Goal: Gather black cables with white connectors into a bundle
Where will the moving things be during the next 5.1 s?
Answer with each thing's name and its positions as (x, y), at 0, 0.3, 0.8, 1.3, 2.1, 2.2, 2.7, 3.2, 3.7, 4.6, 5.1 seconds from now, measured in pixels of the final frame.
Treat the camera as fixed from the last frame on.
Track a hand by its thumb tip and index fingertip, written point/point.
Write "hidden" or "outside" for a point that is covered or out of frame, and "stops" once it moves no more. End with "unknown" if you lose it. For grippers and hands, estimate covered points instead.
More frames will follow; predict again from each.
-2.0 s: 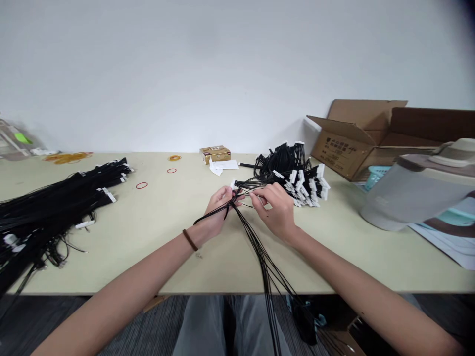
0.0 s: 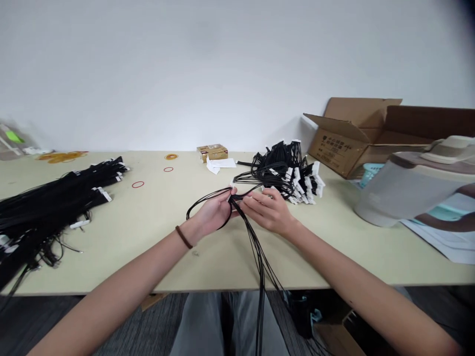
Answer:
black cable bundle with white connector: (235, 200) (236, 202) (236, 201) (225, 196) (229, 197) (229, 196) (230, 198) (233, 199) (236, 202) (238, 204) (226, 197)
left hand: (236, 191)/(236, 196) (239, 193)/(238, 197) (238, 192)/(237, 197) (227, 187)/(227, 190) (229, 186)/(234, 190) (229, 186)/(234, 191) (232, 187)/(236, 191) (235, 189)/(237, 195) (239, 192)/(237, 203) (240, 193)/(239, 204) (229, 188)/(230, 191)
right hand: (247, 206)/(239, 210) (247, 205)/(240, 209) (245, 203)/(240, 205) (291, 168)/(282, 173) (248, 197)/(251, 201) (248, 198)/(253, 203) (249, 197)/(252, 201) (248, 197)/(252, 203) (247, 199)/(252, 205) (245, 198)/(249, 206) (271, 178)/(274, 174)

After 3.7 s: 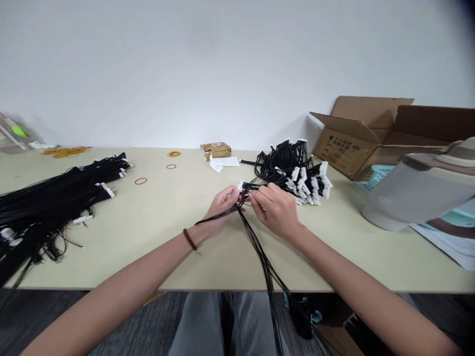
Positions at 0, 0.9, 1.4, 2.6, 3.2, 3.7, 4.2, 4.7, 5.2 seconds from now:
black cable bundle with white connector: (240, 201) (242, 203) (229, 195) (227, 194) (231, 194) (233, 194) (233, 195) (234, 196) (237, 199)
left hand: (243, 191)/(240, 202) (244, 192)/(243, 203) (233, 186)/(233, 190) (230, 188)/(230, 190) (233, 184)/(238, 188) (234, 185)/(237, 189) (235, 184)/(236, 190) (235, 185)/(237, 192) (239, 188)/(238, 196)
right hand: (251, 198)/(255, 204) (249, 197)/(253, 205) (276, 177)/(279, 173) (303, 164)/(291, 170) (254, 195)/(254, 197) stops

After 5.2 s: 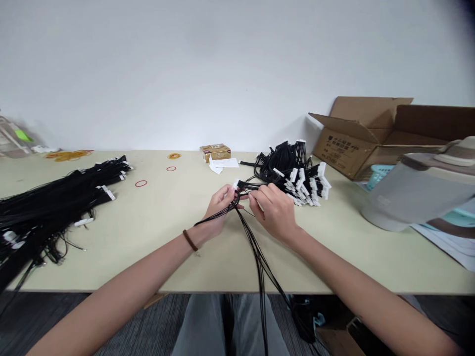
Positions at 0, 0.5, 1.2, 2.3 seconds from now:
right hand: (251, 196)/(253, 201) (250, 196)/(254, 203) (250, 198)/(254, 204) (281, 175)/(281, 171)

